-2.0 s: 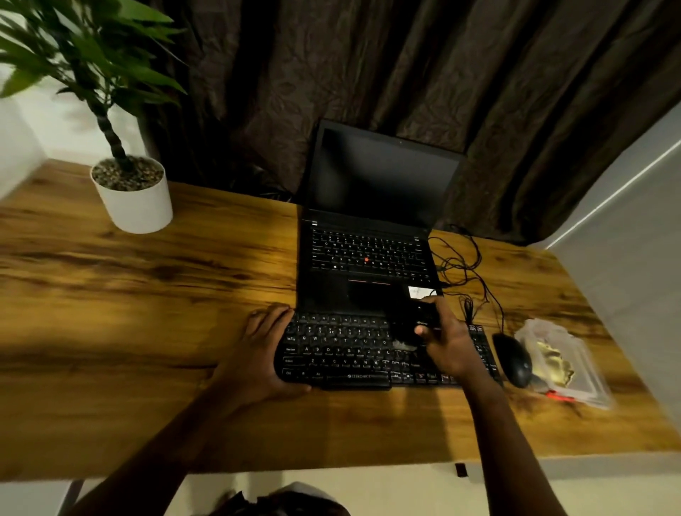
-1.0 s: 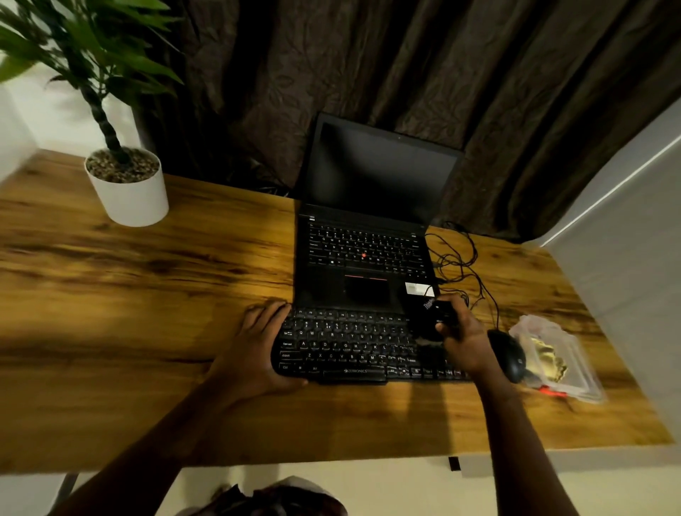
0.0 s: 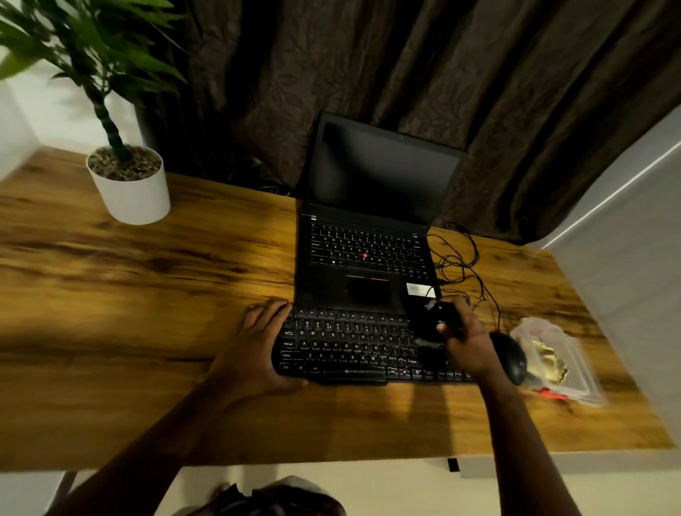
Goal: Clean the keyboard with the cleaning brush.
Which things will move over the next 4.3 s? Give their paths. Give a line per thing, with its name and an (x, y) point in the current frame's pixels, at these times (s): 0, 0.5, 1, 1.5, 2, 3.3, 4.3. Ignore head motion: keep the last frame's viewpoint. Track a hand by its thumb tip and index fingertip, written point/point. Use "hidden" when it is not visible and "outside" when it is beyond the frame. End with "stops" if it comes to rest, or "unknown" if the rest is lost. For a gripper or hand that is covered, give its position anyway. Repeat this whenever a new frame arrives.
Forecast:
small black cleaning brush: (436, 321) (417, 319) (395, 318) (406, 319) (416, 328) (405, 326) (384, 326)
right hand: (442, 330)/(441, 300) (424, 330)/(416, 301) (402, 327)/(397, 299) (412, 331)/(407, 302) (424, 335)/(421, 313) (413, 338)/(406, 309) (389, 341)/(380, 302)

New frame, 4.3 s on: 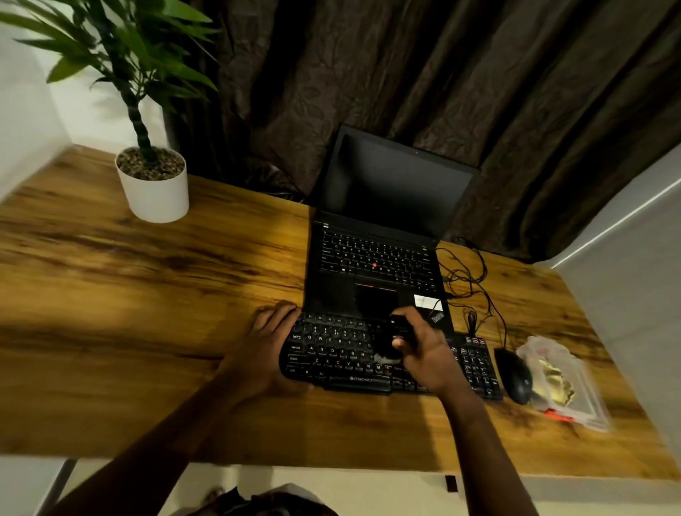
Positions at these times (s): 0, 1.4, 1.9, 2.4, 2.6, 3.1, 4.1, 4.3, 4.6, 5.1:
small black cleaning brush: (392, 335) (340, 330) (325, 329) (317, 328) (339, 328) (325, 327) (334, 326) (362, 332) (349, 327) (373, 330)
right hand: (396, 351)/(389, 312) (349, 343)/(337, 313) (331, 340)/(321, 311) (323, 338)/(314, 313) (341, 342)/(330, 310) (326, 336)/(317, 307) (337, 335)/(331, 310) (363, 340)/(357, 315) (351, 335)/(348, 311) (373, 337)/(368, 314)

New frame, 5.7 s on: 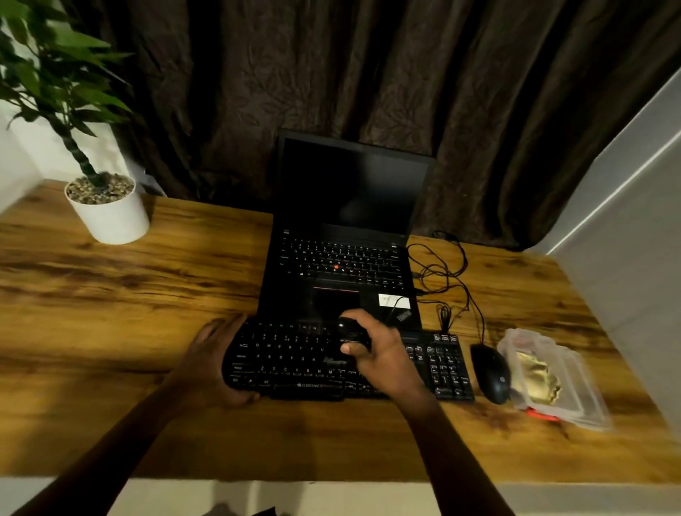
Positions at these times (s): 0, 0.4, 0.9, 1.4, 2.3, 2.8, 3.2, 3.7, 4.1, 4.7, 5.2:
small black cleaning brush: (345, 338) (360, 339) (379, 345) (386, 353) (391, 352) (377, 352) (364, 351) (342, 351) (314, 352) (295, 352) (275, 350)
right hand: (343, 343)/(338, 317) (358, 346)/(352, 317) (379, 353)/(372, 324) (386, 362)/(380, 332) (391, 364)/(386, 332) (378, 363)/(371, 332) (364, 362)/(357, 331) (341, 358)/(335, 332) (316, 361)/(307, 333) (297, 361)/(287, 330) (276, 360)/(269, 329)

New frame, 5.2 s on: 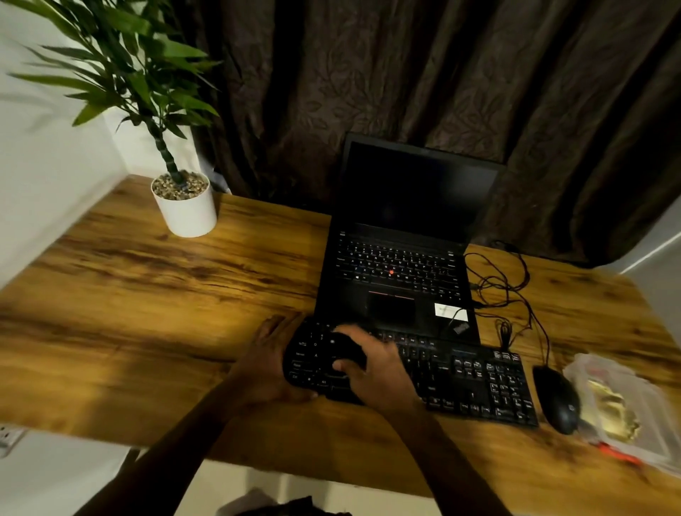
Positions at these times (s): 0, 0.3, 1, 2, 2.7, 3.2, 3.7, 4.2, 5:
small black cleaning brush: (337, 352) (359, 353) (310, 348) (302, 341) (326, 355) (333, 360) (350, 363) (370, 365) (385, 370)
left hand: (318, 395)/(302, 311) (320, 395)/(303, 311) (315, 390)/(300, 313) (316, 392)/(304, 308) (315, 393)/(298, 305) (316, 394)/(300, 310) (315, 395)/(301, 310) (316, 395)/(302, 312) (351, 420)/(354, 365)
right hand: (338, 363)/(332, 331) (356, 363)/(348, 331) (309, 357)/(302, 326) (301, 349)/(295, 318) (325, 364)/(318, 335) (330, 368)/(323, 338) (346, 372)/(340, 338) (371, 374)/(364, 337) (385, 379)/(381, 346)

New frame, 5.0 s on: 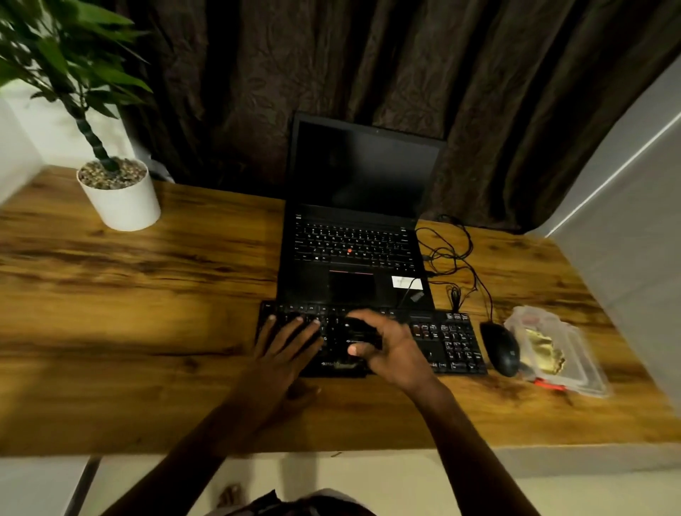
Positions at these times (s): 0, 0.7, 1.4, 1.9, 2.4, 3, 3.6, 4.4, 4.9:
small black cleaning brush: (351, 339) (405, 342) (435, 343) (419, 344) (398, 346) (431, 346) (460, 347) (456, 345) (455, 342)
left hand: (323, 392)/(321, 341) (353, 383)/(355, 359) (349, 381)/(355, 359) (355, 378)/(356, 359) (352, 379)/(356, 358) (361, 381)/(356, 361) (381, 374)/(373, 356) stops
right hand: (352, 348)/(346, 318) (403, 352)/(395, 317) (434, 354)/(427, 317) (415, 354)/(409, 318) (396, 353)/(391, 317) (430, 357)/(419, 322) (461, 358)/(458, 324) (454, 356)/(450, 325) (454, 353)/(448, 322)

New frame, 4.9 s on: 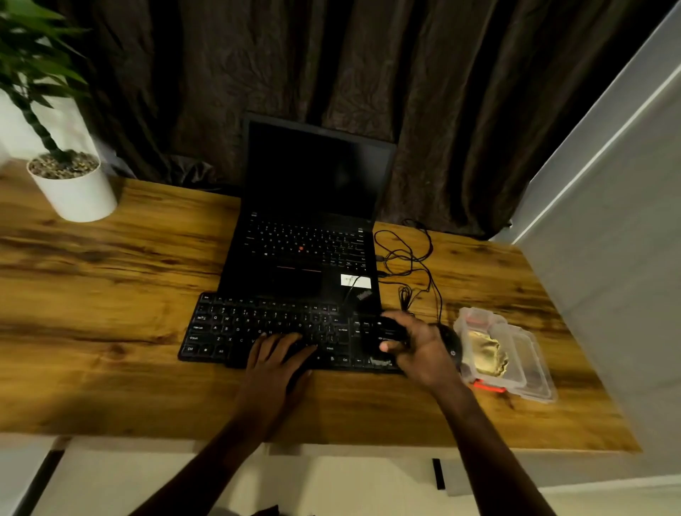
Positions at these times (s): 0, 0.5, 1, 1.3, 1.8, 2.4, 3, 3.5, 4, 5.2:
small black cleaning brush: (385, 337) (383, 330) (378, 317) (378, 311) (377, 310) (383, 302) (388, 303) (387, 303) (398, 304) (359, 310)
right hand: (385, 348)/(378, 316) (380, 341)/(375, 309) (378, 329)/(371, 297) (382, 323)/(373, 295) (382, 320)/(373, 293) (386, 312)/(378, 283) (391, 311)/(384, 284) (390, 311)/(383, 285) (396, 313)/(390, 287) (358, 318)/(353, 291)

